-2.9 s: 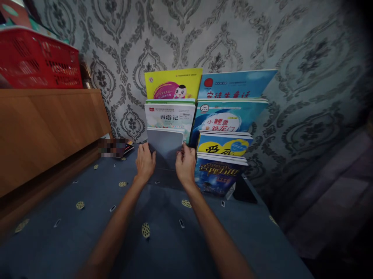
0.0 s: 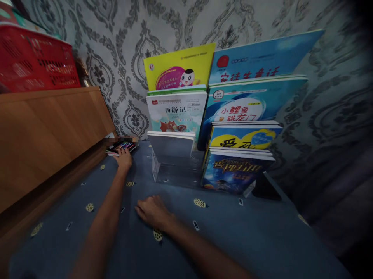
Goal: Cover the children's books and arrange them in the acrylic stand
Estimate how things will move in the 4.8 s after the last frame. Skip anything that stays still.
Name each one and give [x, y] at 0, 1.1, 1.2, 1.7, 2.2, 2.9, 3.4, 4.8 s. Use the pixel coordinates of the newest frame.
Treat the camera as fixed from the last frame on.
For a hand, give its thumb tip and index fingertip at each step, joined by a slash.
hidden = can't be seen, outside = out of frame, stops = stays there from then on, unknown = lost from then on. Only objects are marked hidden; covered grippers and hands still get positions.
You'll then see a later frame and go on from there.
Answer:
red folk culture book with black back cover: [122, 147] [126, 178] [127, 181] [128, 180] [141, 198] [197, 223] [195, 218] [199, 222]
left hand: [129, 155]/[128, 149] [121, 199]/[128, 191] [124, 200]/[129, 193] [123, 173]/[121, 170] [134, 188]/[130, 182] [169, 215]/[169, 210] [177, 208]/[183, 200] [183, 214]/[198, 208]
right hand: [137, 208]/[140, 211] [136, 204]/[140, 210] [136, 203]/[140, 210] [155, 218]/[160, 224] [178, 206]/[175, 210] [184, 244]/[178, 230] [186, 215]/[183, 200] [214, 211]/[206, 202]

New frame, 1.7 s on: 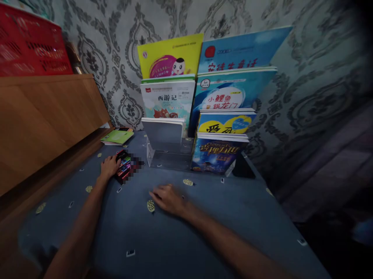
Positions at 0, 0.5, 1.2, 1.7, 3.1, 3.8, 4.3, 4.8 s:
red folk culture book with black back cover: [125, 166] [138, 181] [186, 197] [186, 193] [188, 196] [189, 199] [201, 219] [208, 212]
left hand: [120, 159]/[118, 158] [130, 172]/[127, 168] [162, 192]/[162, 189] [169, 187]/[175, 180] [174, 191]/[187, 186] [203, 217]/[203, 199] [192, 230]/[195, 208] [193, 204]/[198, 195]
right hand: [149, 194]/[154, 199] [169, 184]/[167, 187] [173, 212]/[169, 202] [177, 191]/[174, 180] [200, 187]/[194, 181] [200, 188]/[194, 182] [225, 238]/[219, 221] [220, 245]/[219, 226]

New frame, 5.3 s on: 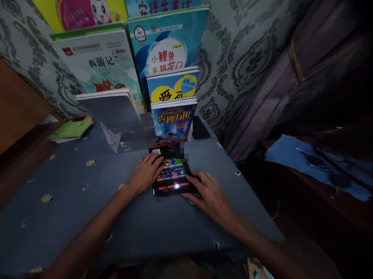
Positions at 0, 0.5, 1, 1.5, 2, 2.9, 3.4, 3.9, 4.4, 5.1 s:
left hand: [162, 166]/[163, 158] [156, 162]/[158, 153] [158, 162]/[159, 154] [158, 162]/[158, 153] [158, 162]/[158, 154] [171, 159]/[172, 151] [173, 156]/[177, 151] [175, 165]/[186, 163] [182, 179]/[193, 180] [170, 175]/[182, 178]
right hand: [183, 189]/[184, 177] [156, 161]/[151, 151] [170, 154]/[166, 147] [173, 153]/[168, 147] [175, 154]/[170, 148] [181, 152]/[173, 149] [185, 150]/[175, 142] [184, 151]/[174, 143] [182, 151]/[174, 146] [181, 152]/[174, 147]

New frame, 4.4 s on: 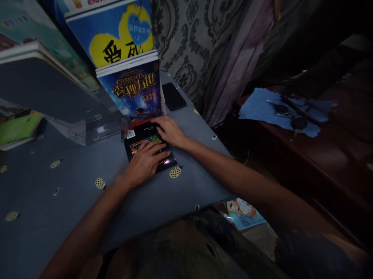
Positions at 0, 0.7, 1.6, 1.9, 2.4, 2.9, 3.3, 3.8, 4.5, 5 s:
red folk culture book with black back cover: [149, 146] [148, 149] [148, 149] [147, 152] [150, 149] [148, 149] [148, 149] [150, 148] [134, 147] [147, 159]
left hand: [160, 157]/[171, 155] [146, 157]/[159, 157] [128, 143]/[133, 135] [129, 143]/[134, 135] [130, 144]/[133, 135] [127, 156]/[144, 150] [133, 157]/[148, 151] [131, 154]/[145, 144] [107, 132]/[109, 128] [118, 149]/[120, 142]
right hand: [158, 127]/[148, 123] [157, 128]/[148, 125] [130, 188]/[122, 179] [136, 165]/[127, 165] [153, 138]/[144, 137] [154, 134]/[145, 135] [154, 135]/[146, 136] [150, 136]/[144, 134] [152, 126]/[155, 139] [153, 127]/[158, 135]

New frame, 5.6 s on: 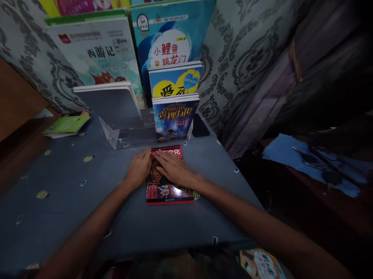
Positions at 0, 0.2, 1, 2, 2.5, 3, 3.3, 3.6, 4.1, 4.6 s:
red folk culture book with black back cover: [169, 175] [169, 176] [168, 175] [169, 172] [169, 165] [168, 167] stops
left hand: [149, 159]/[153, 151] [150, 158]/[154, 152] [168, 158]/[173, 154] [188, 203]/[191, 183] [187, 191]/[189, 174] [151, 154]/[152, 147] stops
right hand: [157, 167]/[151, 156] [168, 162]/[163, 154] [182, 147]/[175, 142] [183, 153]/[173, 146] [182, 154]/[173, 148] [168, 157]/[160, 153] [158, 155]/[154, 148] [171, 151]/[167, 145] [174, 148]/[170, 145] [177, 147]/[170, 144]

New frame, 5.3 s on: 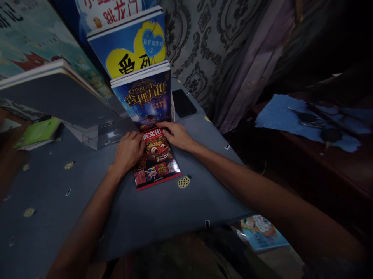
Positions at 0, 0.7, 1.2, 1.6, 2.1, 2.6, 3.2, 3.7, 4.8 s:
red folk culture book with black back cover: [154, 157] [153, 157] [153, 155] [152, 157] [154, 158] [151, 158] [149, 161] [142, 161] [83, 133]
left hand: [145, 140]/[146, 138] [160, 140]/[162, 133] [168, 170]/[178, 164] [168, 176]/[177, 168] [141, 152]/[138, 141] [139, 152]/[135, 142] [128, 144]/[128, 143] [113, 142]/[121, 143] [30, 115]/[49, 124]
right hand: [164, 131]/[154, 126] [162, 126]/[155, 122] [163, 129]/[155, 124] [163, 132]/[155, 126] [151, 149]/[149, 140] [154, 161]/[152, 150] [154, 161]/[150, 151] [152, 155]/[149, 133] [97, 122]/[80, 106]

